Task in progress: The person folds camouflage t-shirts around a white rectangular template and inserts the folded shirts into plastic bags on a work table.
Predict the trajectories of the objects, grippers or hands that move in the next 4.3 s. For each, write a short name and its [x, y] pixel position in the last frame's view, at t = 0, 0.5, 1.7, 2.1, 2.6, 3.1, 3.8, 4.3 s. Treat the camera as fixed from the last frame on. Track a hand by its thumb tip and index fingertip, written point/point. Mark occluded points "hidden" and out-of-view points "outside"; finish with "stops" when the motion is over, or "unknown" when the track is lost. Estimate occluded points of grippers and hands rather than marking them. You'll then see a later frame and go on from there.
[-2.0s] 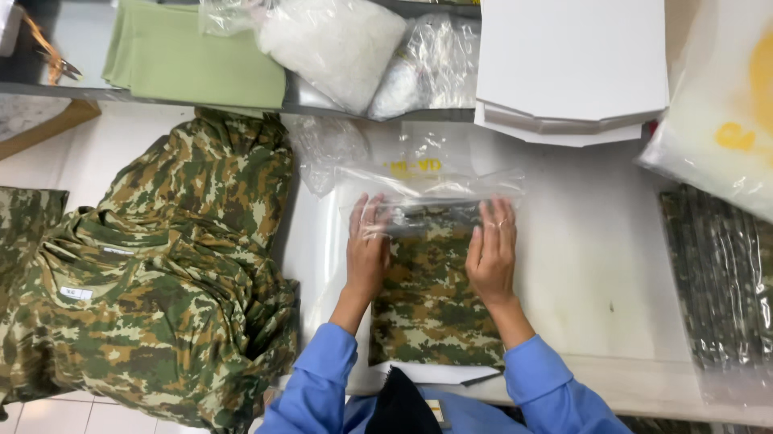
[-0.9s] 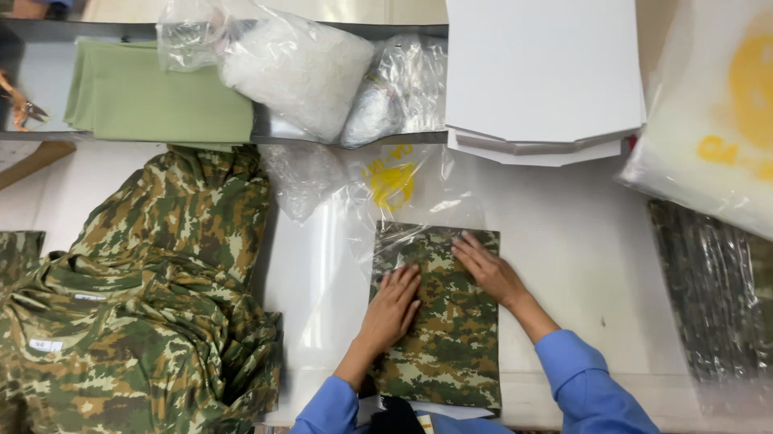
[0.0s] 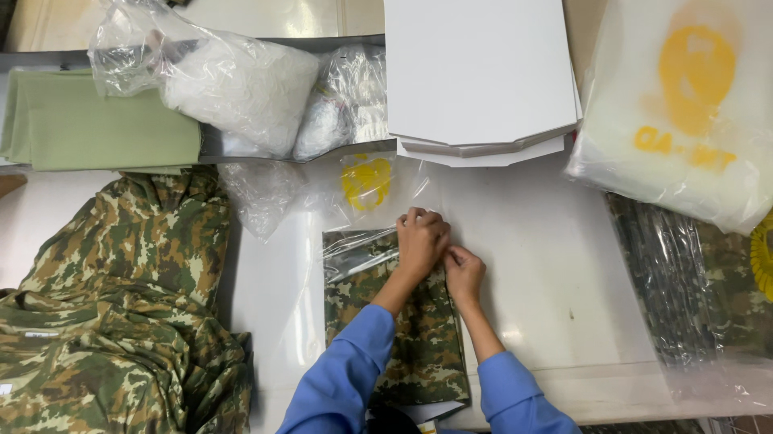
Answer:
folded camouflage t-shirt: [396, 318] [396, 318] [405, 253] [377, 255] [362, 281] [378, 254] [418, 318] [368, 301]
clear plastic bag with yellow emblem: [380, 203] [381, 210] [408, 249] [381, 255] [370, 281] [386, 261] [420, 324] [370, 311]
left hand: [448, 236]/[448, 238] [345, 266]/[323, 249] [389, 342]/[386, 344] [415, 384]/[415, 382] [490, 307]/[488, 307] [430, 409]/[428, 406] [361, 308]/[374, 311] [318, 345]/[298, 320]
right hand: [445, 258]/[443, 252] [451, 262]/[448, 254] [436, 337]/[441, 341] [435, 318]/[440, 318] [436, 354]/[431, 347] [488, 337]/[479, 339] outside [426, 361]/[437, 352]

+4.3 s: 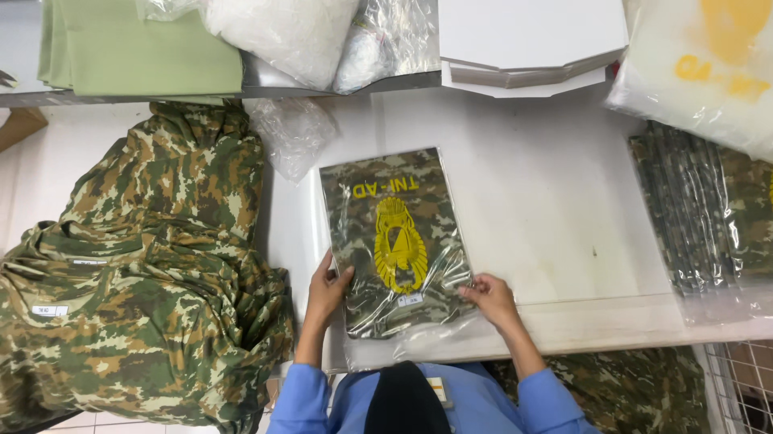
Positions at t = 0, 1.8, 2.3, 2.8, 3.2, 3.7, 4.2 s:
folded camouflage t-shirt: [396, 241] outside outside stops
clear plastic bag with yellow emblem: [399, 251] outside outside stops
right hand: [455, 294]/[465, 287] outside outside [549, 406]/[542, 398] [540, 384]/[550, 378] [593, 416]/[586, 407] [574, 417]/[608, 419]

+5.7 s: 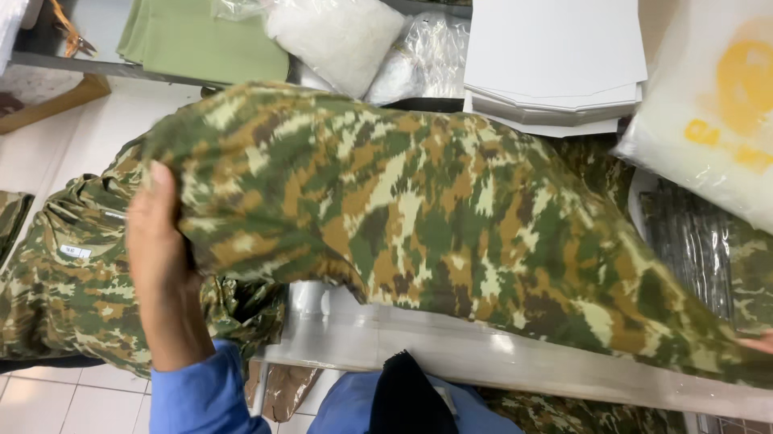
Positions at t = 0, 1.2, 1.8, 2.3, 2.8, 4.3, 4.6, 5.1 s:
camouflage t-shirt: [429, 217] [467, 253] [453, 263] stops
white cardboard template: [556, 36] [556, 36] [556, 36] [550, 13] [506, 135] [386, 246] stops
left hand: [175, 174]/[198, 170] [398, 222]/[382, 195] [437, 270]/[431, 238] [462, 324]/[456, 293] [404, 241]/[411, 246] [303, 296]/[300, 290] [303, 293]/[294, 288] [302, 295]/[302, 291]
right hand: [721, 361]/[708, 337] [558, 223]/[575, 209] [517, 176]/[514, 166] [533, 114]/[529, 112] [415, 258]/[421, 255] [465, 306]/[477, 292] [458, 313]/[470, 299] [457, 313]/[469, 301]

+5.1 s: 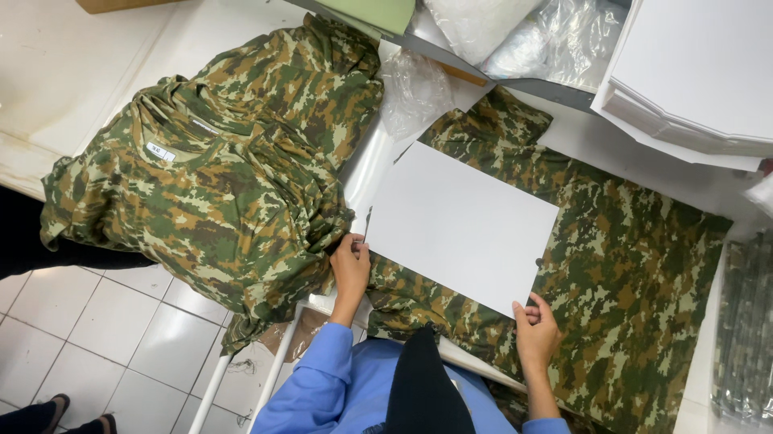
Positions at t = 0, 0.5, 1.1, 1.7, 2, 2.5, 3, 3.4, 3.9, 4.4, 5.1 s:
camouflage t-shirt: [546, 263] [565, 276] [570, 253] [578, 246] [569, 240] [556, 237] [565, 232] [539, 255] [525, 256] [533, 244] [455, 202]
white cardboard template: [457, 224] [475, 229] [384, 166] stops
left hand: [365, 252]/[365, 248] [410, 248]/[408, 249] [384, 235]/[382, 234] [382, 233]/[378, 230] [438, 219]/[424, 197] [495, 113]/[489, 116] [476, 149]/[482, 141] [390, 223]/[390, 219] [408, 211]/[404, 213] [409, 203]/[406, 210] [406, 210]/[400, 216]
right hand: [518, 311]/[531, 303] [428, 338]/[424, 323] [608, 409]/[617, 392] [686, 357]/[693, 356] [653, 322]/[657, 327] [698, 231]/[704, 219] [706, 279]/[703, 267] [553, 246]/[549, 236] [414, 224]/[412, 214] [409, 227]/[405, 215] [416, 81]/[410, 79]

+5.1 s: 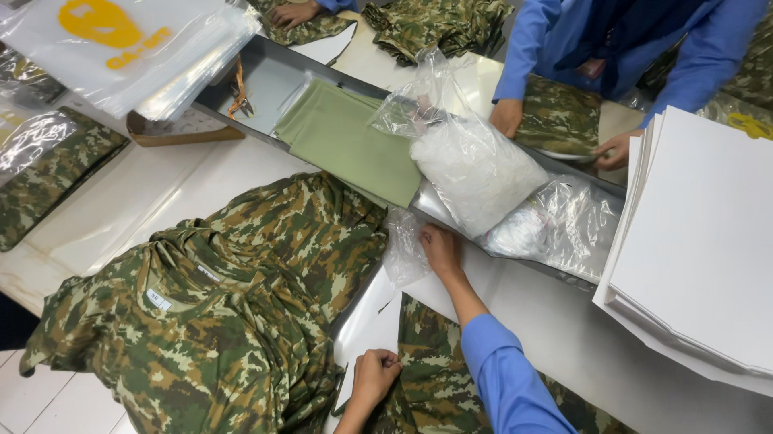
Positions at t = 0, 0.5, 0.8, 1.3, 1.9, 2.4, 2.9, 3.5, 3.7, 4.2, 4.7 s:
camouflage t-shirt: [453, 380] outside outside [541, 433] outside outside outside outside outside outside outside
small clear plastic clip: hidden [410, 380] [403, 382] [407, 362] hidden hidden [485, 425] stops
left hand: [401, 370]/[395, 378] [400, 367]/[398, 363] [396, 371]/[388, 354] [397, 368]/[384, 355] [399, 340]/[401, 332] [394, 294]/[391, 291] [457, 378]/[450, 343] outside outside/[516, 433] outside/[523, 428] outside
right hand: [420, 239]/[416, 236] [429, 356]/[418, 352] [408, 356]/[399, 357] [398, 347]/[400, 354] [544, 399]/[550, 379] outside/[577, 425] outside [595, 416]/[598, 411] outside outside outside

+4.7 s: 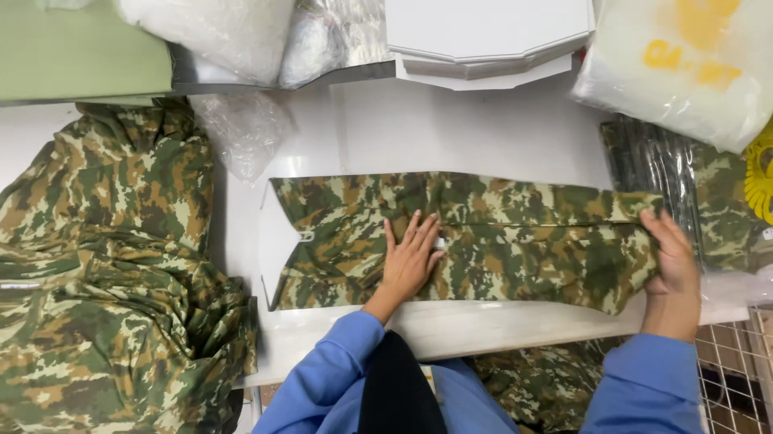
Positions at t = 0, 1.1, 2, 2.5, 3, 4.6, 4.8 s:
camouflage t-shirt: [453, 241] [370, 224] [361, 239] [381, 244] [395, 233] stops
white cardboard template: [275, 244] [280, 246] [380, 328] [402, 330] [432, 332] hidden hidden
clear plastic bag with yellow emblem: [688, 51] [688, 51] [688, 51] [688, 51] [688, 51] outside outside
left hand: [442, 259]/[436, 227] [312, 295]/[304, 294] [321, 319]/[317, 325] unknown
right hand: [637, 220]/[649, 218] [454, 203]/[471, 193] [441, 288]/[450, 294] [436, 292]/[435, 288] [636, 140]/[646, 131] outside outside

